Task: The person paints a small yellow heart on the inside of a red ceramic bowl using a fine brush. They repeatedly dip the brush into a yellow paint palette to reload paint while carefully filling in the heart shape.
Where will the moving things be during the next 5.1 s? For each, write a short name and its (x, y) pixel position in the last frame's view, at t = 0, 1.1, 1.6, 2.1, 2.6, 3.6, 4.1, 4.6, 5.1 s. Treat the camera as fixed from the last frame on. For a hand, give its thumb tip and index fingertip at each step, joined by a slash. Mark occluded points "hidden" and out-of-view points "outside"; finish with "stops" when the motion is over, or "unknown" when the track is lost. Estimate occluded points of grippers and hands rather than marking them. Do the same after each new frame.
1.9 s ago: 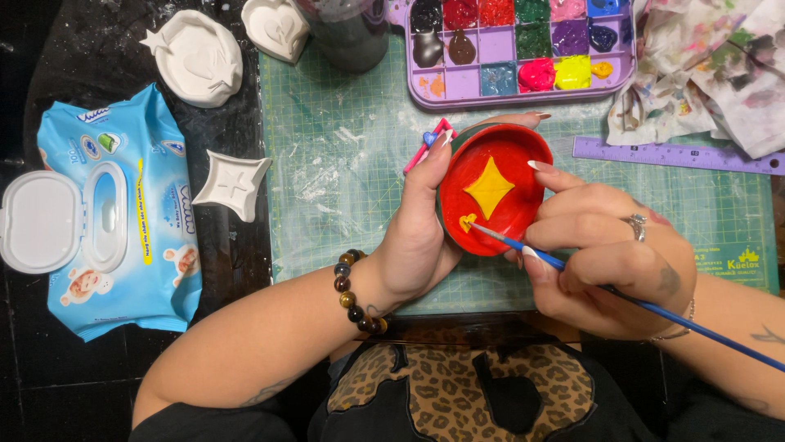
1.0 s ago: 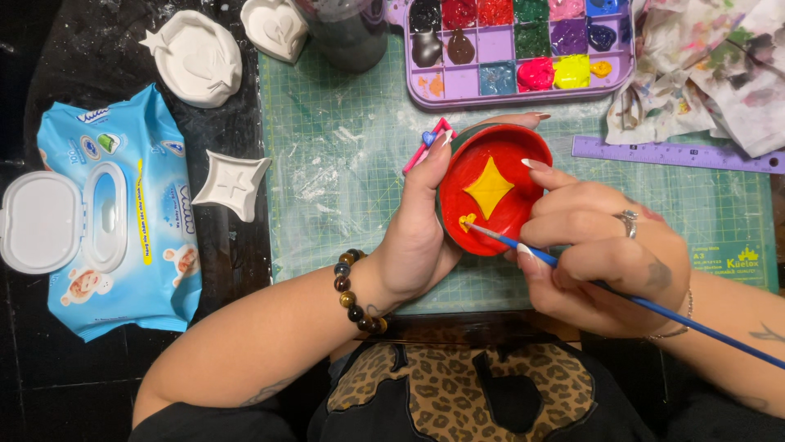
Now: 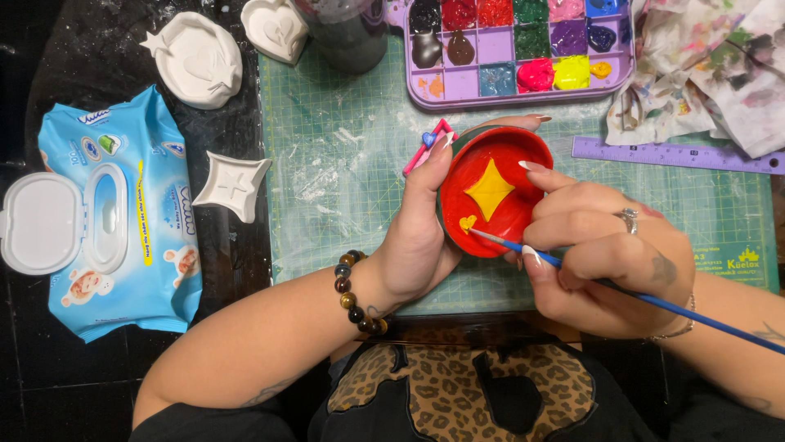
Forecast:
right hand: (530, 262)/(572, 274) (537, 262)/(587, 273) (527, 260)/(573, 272) (523, 260)/(565, 275) (525, 260)/(566, 275) (536, 262)/(575, 274) (545, 253)/(588, 272) (547, 256)/(592, 278) (534, 258)/(577, 278)

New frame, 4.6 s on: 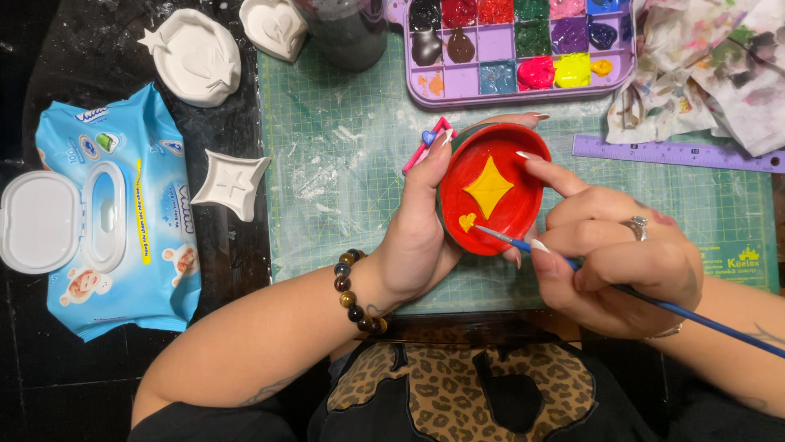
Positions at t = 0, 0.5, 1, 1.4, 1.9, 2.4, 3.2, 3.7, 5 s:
red ceramic bowl with yellow star: (493, 189) (494, 189) (494, 189) (493, 188) (493, 187) (492, 188) (491, 188) (492, 188) (463, 167)
fine blue paintbrush: (630, 291) (629, 303) (632, 290) (629, 295) (627, 304) (626, 292) (626, 282) (626, 280) (741, 55)
left hand: (450, 138)/(523, 125) (450, 141)/(520, 127) (450, 141)/(530, 123) (447, 138)/(522, 124) (447, 138)/(523, 122) (447, 140)/(523, 123) (449, 140)/(521, 124) (447, 141)/(521, 124) (412, 116)/(511, 108)
right hand: (547, 256)/(593, 278) (534, 258)/(577, 278) (546, 253)/(596, 284) (541, 267)/(577, 279) (527, 263)/(569, 278) (538, 264)/(575, 276) (527, 256)/(569, 268) (525, 253)/(571, 264) (781, 57)/(727, 69)

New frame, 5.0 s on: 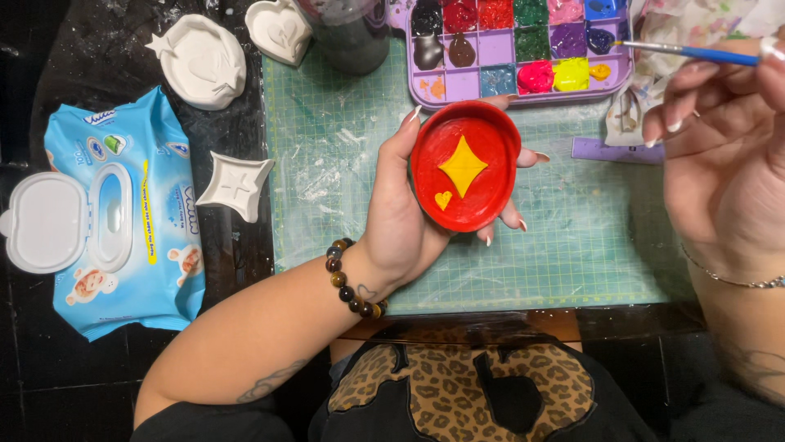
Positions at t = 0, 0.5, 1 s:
red ceramic bowl with yellow star: (465, 166) (469, 166) (482, 173)
fine blue paintbrush: (736, 58) (752, 23) outside
left hand: (415, 116)/(512, 109) (428, 122)/(511, 102) (441, 124)/(524, 109)
right hand: (774, 59)/(723, 71) outside outside

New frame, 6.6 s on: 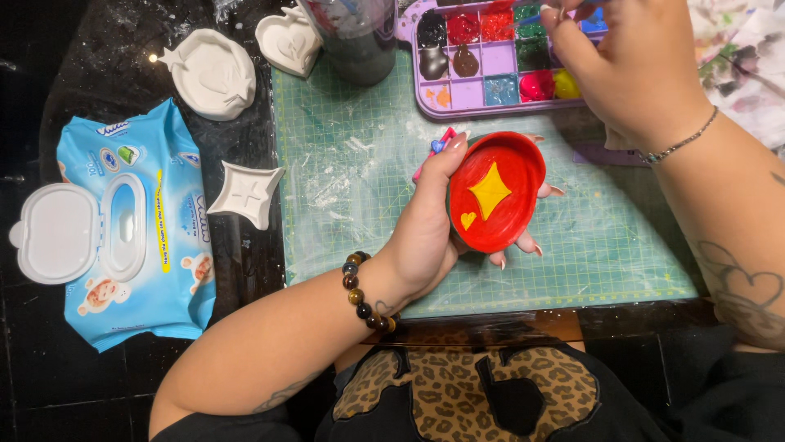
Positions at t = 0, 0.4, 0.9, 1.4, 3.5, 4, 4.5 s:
red ceramic bowl with yellow star: (495, 192) (495, 192) (495, 191) (480, 185) (487, 183) (480, 184) (472, 184)
fine blue paintbrush: (577, 4) (572, 8) (573, 6) (677, 6) hidden (699, 101) (626, 259)
left hand: (465, 142)/(536, 157) (463, 142)/(536, 155) (465, 142)/(536, 156) (432, 135)/(527, 134) (450, 134)/(528, 154) (426, 135)/(527, 113) (416, 142)/(512, 117)
right hand: (555, 7)/(569, 13) (550, 9)/(562, 16) (554, 9)/(560, 18) (775, 5)/(698, 15) unknown

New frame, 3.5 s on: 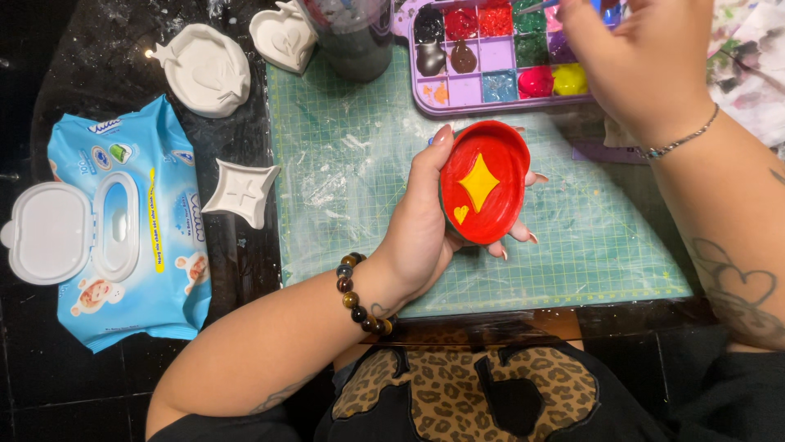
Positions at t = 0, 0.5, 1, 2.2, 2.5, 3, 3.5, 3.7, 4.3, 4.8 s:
fine blue paintbrush: hidden (699, 98) (624, 259) (611, 300) stops
left hand: (446, 132)/(525, 151) (421, 134)/(524, 111) (411, 141)/(508, 115) (429, 145)/(497, 132) (427, 144)/(500, 133) (430, 145)/(498, 133) (430, 145)/(506, 130) (432, 144)/(508, 121) stops

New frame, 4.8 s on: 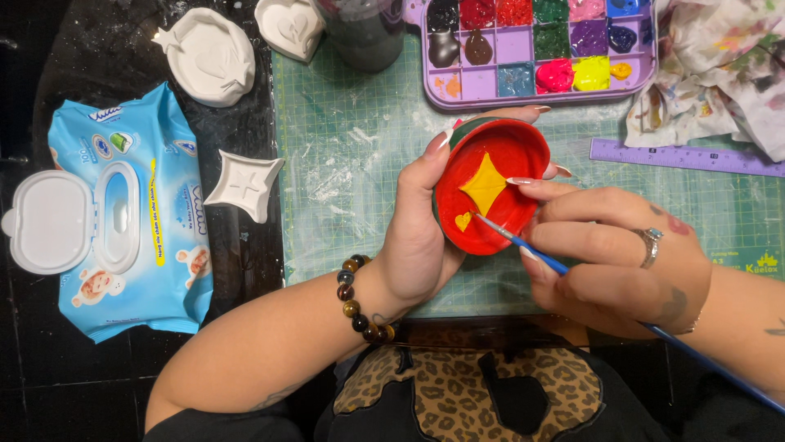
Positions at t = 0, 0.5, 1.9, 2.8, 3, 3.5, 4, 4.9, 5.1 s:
fine blue paintbrush: (630, 312) (630, 319) (629, 286) (626, 278) (626, 278) (626, 275) (633, 268) (632, 279) (646, 273)
right hand: (527, 269)/(575, 283) (525, 268)/(565, 283) (528, 263)/(580, 276) (526, 258)/(574, 270) (524, 257)/(575, 270) (529, 254)/(575, 266) (540, 246)/(591, 261) (536, 260)/(588, 270) (572, 259)/(625, 280)

